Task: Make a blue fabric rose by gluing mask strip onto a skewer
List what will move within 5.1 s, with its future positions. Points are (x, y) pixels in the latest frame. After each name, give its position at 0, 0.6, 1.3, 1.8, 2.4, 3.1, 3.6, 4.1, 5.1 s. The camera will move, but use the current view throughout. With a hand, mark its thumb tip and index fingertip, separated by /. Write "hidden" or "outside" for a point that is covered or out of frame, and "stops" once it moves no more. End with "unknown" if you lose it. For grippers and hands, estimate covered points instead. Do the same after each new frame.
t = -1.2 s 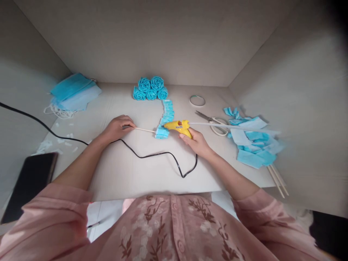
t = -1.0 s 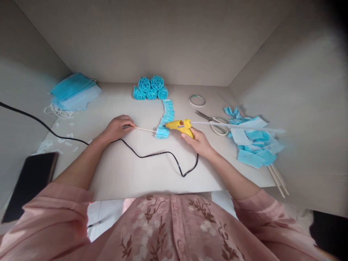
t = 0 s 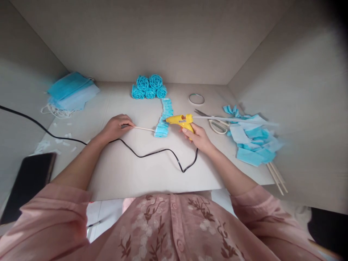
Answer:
yellow hot glue gun: (183, 120) (181, 122) (184, 124) (184, 119) (182, 120) (184, 123) (198, 115) (201, 113) (202, 112)
right hand: (181, 128)/(181, 130) (181, 130)/(182, 132) (184, 133)/(185, 133) (182, 127)/(182, 129) (181, 128)/(184, 130) (183, 131)/(185, 131) (196, 122)/(194, 123) (199, 118)/(196, 120) (201, 117)/(196, 118)

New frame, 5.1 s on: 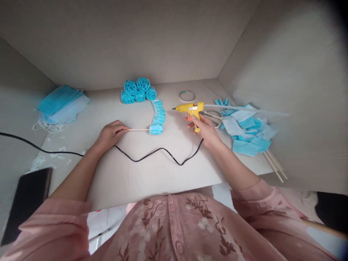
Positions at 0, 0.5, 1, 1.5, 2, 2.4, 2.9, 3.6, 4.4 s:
yellow hot glue gun: (192, 109) (192, 110) (192, 109) (191, 110) (187, 112) (178, 122) (175, 124) (174, 124) (177, 122)
wooden skewer with blue mask strip rose: (156, 130) (155, 129) (154, 130) (151, 137) stops
right hand: (190, 115)/(187, 116) (190, 114)/(187, 116) (190, 115)/(188, 116) (190, 115)/(187, 115) (186, 119)/(183, 120) (179, 129)/(176, 130) (175, 130)/(175, 133) (174, 131)/(175, 134) (177, 133)/(175, 130)

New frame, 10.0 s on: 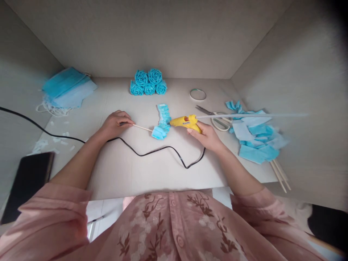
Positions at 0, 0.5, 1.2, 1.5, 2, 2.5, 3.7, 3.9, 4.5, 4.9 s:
yellow hot glue gun: (187, 123) (192, 121) (200, 113) (198, 114) (197, 115) (196, 115) (183, 125) (183, 125) (184, 125) (185, 127)
right hand: (186, 130)/(189, 131) (192, 129)/(194, 130) (198, 119)/(196, 122) (197, 120)/(194, 123) (195, 122)/(193, 123) (194, 122)/(192, 124) (182, 133)/(183, 135) (183, 133)/(184, 135) (184, 133)/(187, 135) (185, 135)/(184, 133)

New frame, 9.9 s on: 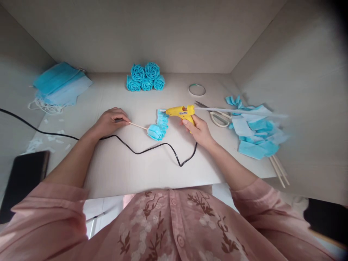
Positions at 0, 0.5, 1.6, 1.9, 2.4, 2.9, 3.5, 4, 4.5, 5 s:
yellow hot glue gun: (184, 112) (182, 114) (195, 109) (201, 104) (205, 102) (210, 96) (153, 61) (107, 50) (99, 76) (96, 87)
wooden skewer with blue mask strip rose: (156, 131) (156, 131) (156, 131) (156, 131) (156, 132) (154, 138) stops
left hand: (130, 122)/(129, 124) (130, 121)/(129, 124) (130, 122)/(129, 124) (130, 122)/(129, 124) (130, 122)/(129, 123) (125, 117)/(126, 113) (154, 127)/(154, 119) (121, 92)/(122, 89) unknown
right hand: (183, 119)/(182, 123) (180, 121)/(182, 124) (194, 116)/(192, 119) (202, 109)/(197, 110) (202, 114)/(201, 107) (204, 115)/(203, 101) (137, 100)/(143, 59) (96, 76)/(102, 49) (199, 103)/(196, 95) (205, 109)/(202, 104)

